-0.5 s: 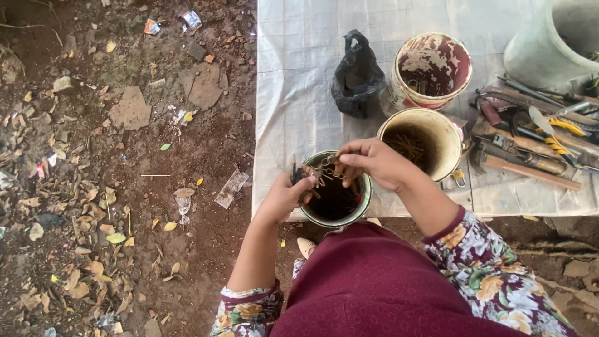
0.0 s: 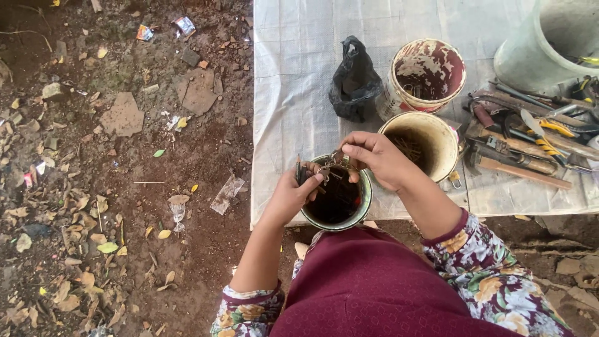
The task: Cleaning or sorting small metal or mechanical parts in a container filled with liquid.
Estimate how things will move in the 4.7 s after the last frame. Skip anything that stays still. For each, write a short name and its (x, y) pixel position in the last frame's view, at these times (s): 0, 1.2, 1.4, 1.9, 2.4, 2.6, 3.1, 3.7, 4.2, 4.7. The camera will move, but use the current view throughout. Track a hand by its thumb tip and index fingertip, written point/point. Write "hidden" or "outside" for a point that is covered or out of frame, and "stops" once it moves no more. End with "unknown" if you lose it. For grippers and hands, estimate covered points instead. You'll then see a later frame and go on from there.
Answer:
bunch of tangled rusty metal parts: (320, 172) (314, 168) (310, 167) (302, 168) (310, 165) (314, 164) (327, 166) (325, 166) (319, 163) (314, 164)
left hand: (321, 176)/(320, 176) (331, 175)/(318, 171) (326, 170)/(315, 169) (322, 164)/(308, 168) (332, 164)/(320, 166) (335, 163)/(323, 164) (347, 172)/(333, 169) (346, 174)/(333, 169) (334, 166)/(322, 165) (332, 170)/(315, 165)
right hand: (345, 148)/(340, 153) (337, 155)/(336, 162) (340, 155)/(341, 151) (323, 187)/(317, 179) (343, 183)/(335, 176) (350, 168)/(348, 165) (366, 155)/(367, 154) (344, 168)/(349, 161) (344, 165)/(346, 159) (346, 160)/(347, 153)

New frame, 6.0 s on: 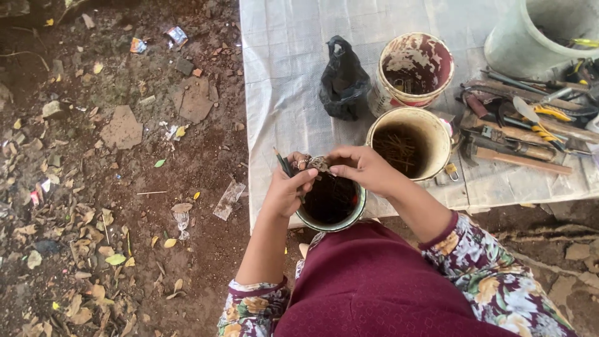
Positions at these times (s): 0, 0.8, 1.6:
left hand: (314, 171)/(301, 166) (298, 164)/(304, 164) (298, 168)/(302, 164)
right hand: (334, 170)/(325, 159) (346, 157)/(339, 149) (358, 141)/(358, 134)

